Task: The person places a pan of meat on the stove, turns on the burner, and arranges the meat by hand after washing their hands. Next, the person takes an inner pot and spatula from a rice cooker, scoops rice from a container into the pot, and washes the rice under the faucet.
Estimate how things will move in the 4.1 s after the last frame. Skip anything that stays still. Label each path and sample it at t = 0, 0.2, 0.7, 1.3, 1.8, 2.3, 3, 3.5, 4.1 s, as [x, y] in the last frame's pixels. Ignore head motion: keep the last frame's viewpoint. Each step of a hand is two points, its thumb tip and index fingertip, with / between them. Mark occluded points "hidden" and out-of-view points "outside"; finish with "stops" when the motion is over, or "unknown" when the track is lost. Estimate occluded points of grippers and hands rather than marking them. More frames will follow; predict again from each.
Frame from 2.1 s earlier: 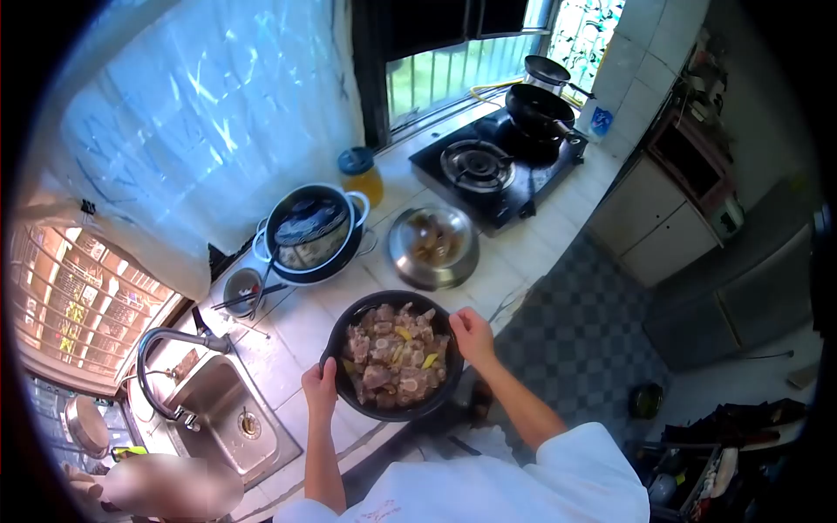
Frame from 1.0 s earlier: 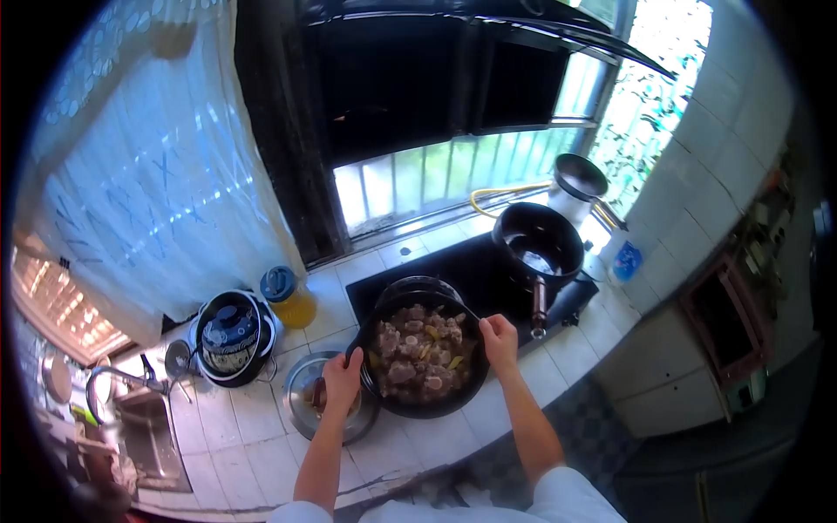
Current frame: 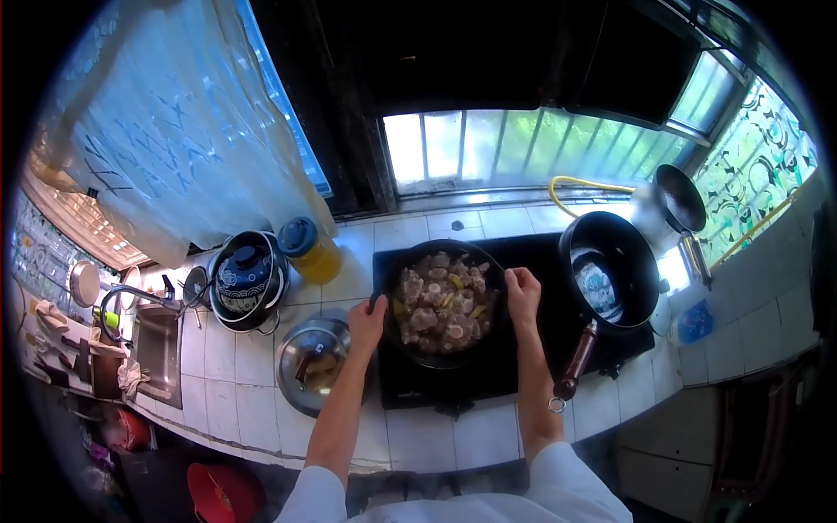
left hand: [382, 298]/[380, 311] [379, 301]/[378, 315] [378, 301]/[374, 318] [363, 315]/[357, 327] [362, 445]/[357, 447] [284, 515]/[285, 514] outside outside outside
right hand: [509, 270]/[509, 274] [507, 275]/[507, 280] [506, 273]/[505, 278] [522, 314]/[520, 314] [455, 432]/[465, 430] [450, 411]/[456, 408] [457, 404]/[464, 402] stops

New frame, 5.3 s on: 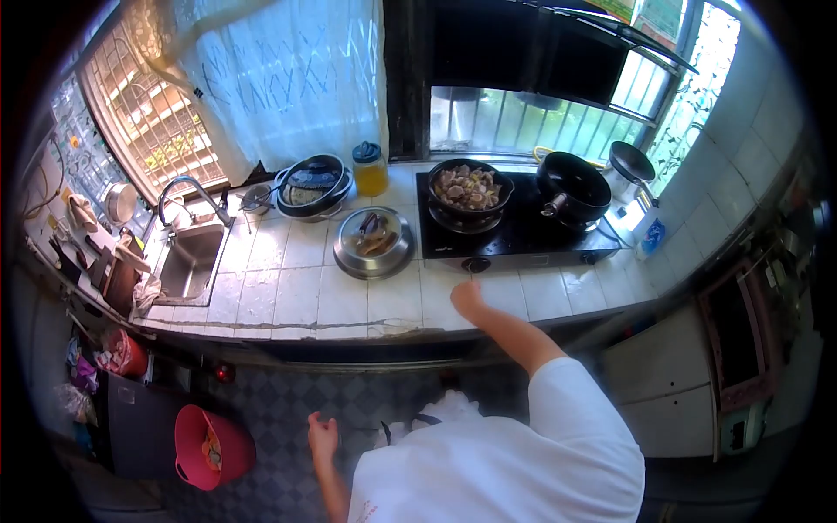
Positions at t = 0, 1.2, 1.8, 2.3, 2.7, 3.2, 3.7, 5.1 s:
small tap handle: hidden hidden hidden hidden hidden [167, 212] [178, 214] [199, 217]
left hand: [332, 420]/[317, 413] [354, 405]/[347, 400] [333, 417]/[327, 414] [300, 403]/[297, 399] [226, 335]/[225, 331] [180, 317]/[184, 316] [167, 294]/[172, 292] [177, 273]/[183, 272]
right hand: [461, 300]/[463, 300] [474, 358]/[480, 361] [449, 362]/[455, 363] [373, 339]/[380, 339] [248, 289]/[254, 289] [195, 260]/[199, 261] [191, 221]/[197, 218] [194, 222]/[197, 221]

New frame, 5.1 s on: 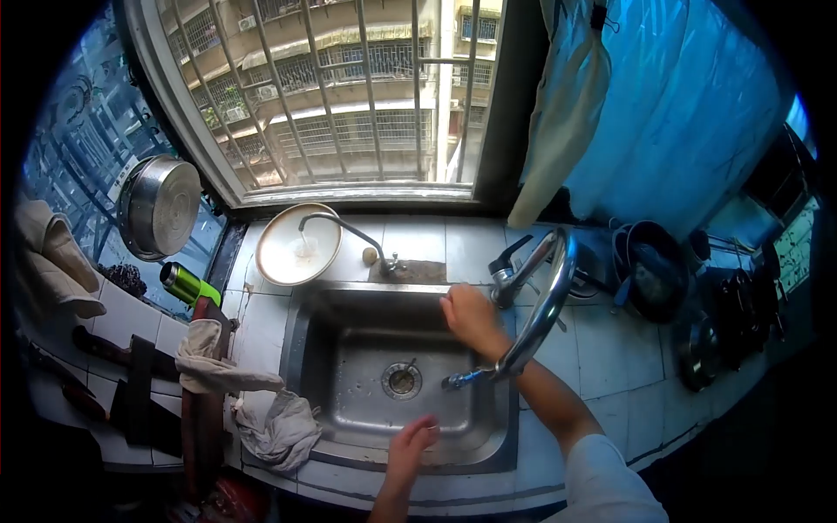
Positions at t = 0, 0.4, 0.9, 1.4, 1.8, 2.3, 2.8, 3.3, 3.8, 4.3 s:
left hand: [425, 429]/[431, 417] [436, 374]/[444, 370] [439, 357]/[447, 354] [404, 369]/[431, 367] [412, 367]/[424, 364] [419, 404]/[422, 390] [392, 427]/[385, 414] [352, 450]/[353, 429] [354, 446]/[341, 416] [360, 433]/[352, 407]
right hand: [444, 301]/[453, 299] [526, 235]/[523, 240] [497, 323]/[501, 315] [397, 386]/[418, 367] [435, 373]/[435, 373] [498, 260]/[499, 240] [461, 355]/[463, 341] [462, 431]/[467, 434] [452, 457]/[465, 431] [459, 457]/[470, 441]

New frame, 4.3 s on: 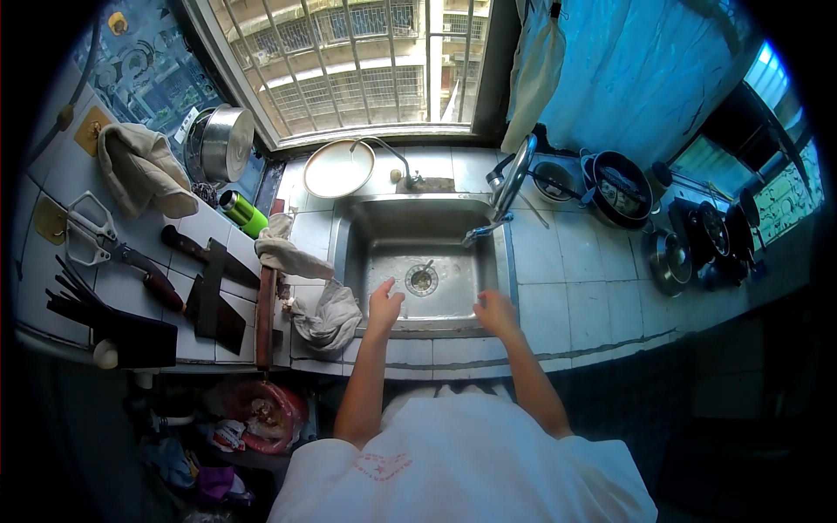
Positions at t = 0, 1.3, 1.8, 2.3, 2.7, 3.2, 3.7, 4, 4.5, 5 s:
white bowl with brown rim: [339, 169] [339, 169] [339, 169] [339, 169] [338, 169] [337, 174] [356, 205] [401, 260] [600, 306] [692, 232]
left hand: [400, 295]/[392, 278] [401, 286]/[401, 275] [388, 295]/[390, 287] [364, 241]/[366, 235] [342, 191]/[350, 196] [344, 194]/[348, 195] [359, 231]/[365, 234] [398, 295]/[400, 296] [587, 340]/[586, 340] [687, 251]/[686, 255]
right hand: [476, 307]/[483, 297] [447, 299]/[455, 285] [410, 196]/[422, 190] [419, 184]/[423, 183] [416, 185]/[424, 184] [415, 176]/[424, 183] [470, 328]/[470, 329] [572, 378]/[571, 378] [649, 423]/[647, 422] [690, 393]/[688, 394]

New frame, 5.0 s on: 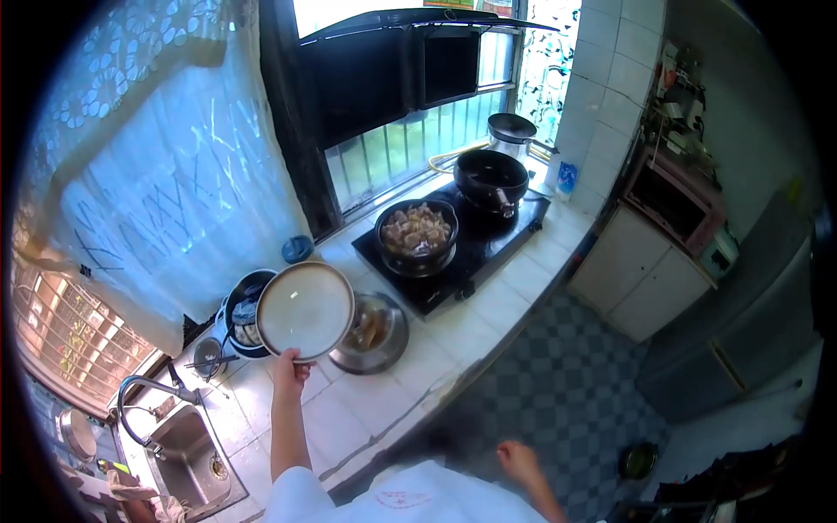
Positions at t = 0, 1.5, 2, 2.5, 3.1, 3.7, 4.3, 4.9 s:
white bowl with brown rim: [306, 311] [365, 209] [360, 202] [346, 220] [291, 408] [248, 427] [249, 407] [246, 404]
left hand: [296, 349]/[301, 351] [345, 208]/[345, 218] [340, 197]/[338, 207] [338, 252]/[338, 258] [295, 447]/[302, 449] [255, 456]/[261, 457] [252, 434]/[258, 435] [266, 474]/[271, 472]
right hand: [499, 452]/[501, 450] [559, 345]/[559, 346] [555, 342]/[555, 344] [552, 347]/[552, 347] [435, 361]/[440, 361] [385, 433]/[391, 430] [390, 439]/[397, 438] [363, 332]/[369, 321]

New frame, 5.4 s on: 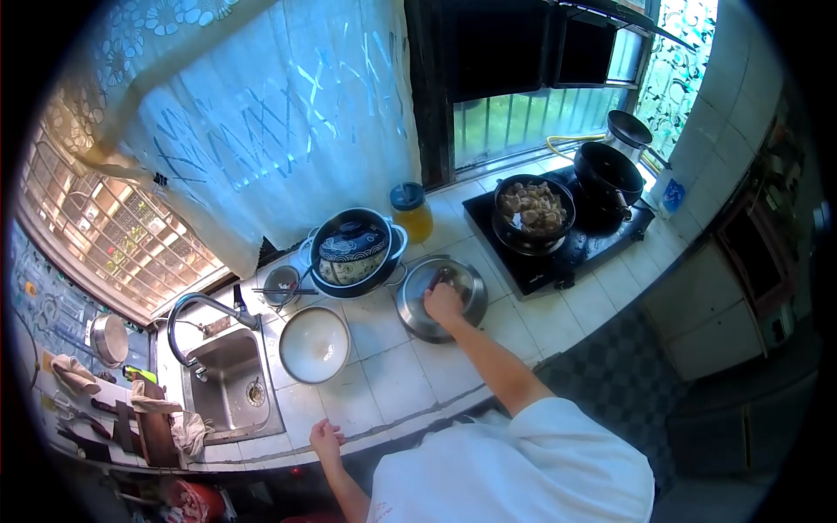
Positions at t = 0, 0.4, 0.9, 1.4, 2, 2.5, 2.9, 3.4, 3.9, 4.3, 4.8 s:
flat glass lid with knob: [649, 186] [649, 186] [649, 186] [649, 186] [649, 186] [649, 186] [649, 186] [639, 186] [638, 181] [638, 137] [636, 124]
left hand: [327, 424]/[327, 420] [331, 422]/[331, 418] [377, 390]/[375, 385] [371, 399]/[371, 390] [376, 390]/[375, 383] [577, 276]/[575, 269] [613, 231]/[607, 228] [617, 210]/[611, 210] [621, 211]/[617, 214] [622, 211]/[617, 215] [622, 219]/[614, 222]
right hand: [428, 289]/[437, 293] [423, 306]/[427, 312] [521, 331]/[521, 334] [532, 346]/[531, 348] [608, 263]/[608, 266] [644, 240]/[642, 243] [666, 232]/[665, 233] [642, 176]/[644, 179] [642, 175]/[642, 176] [644, 130]/[641, 133] [630, 117]/[635, 115]

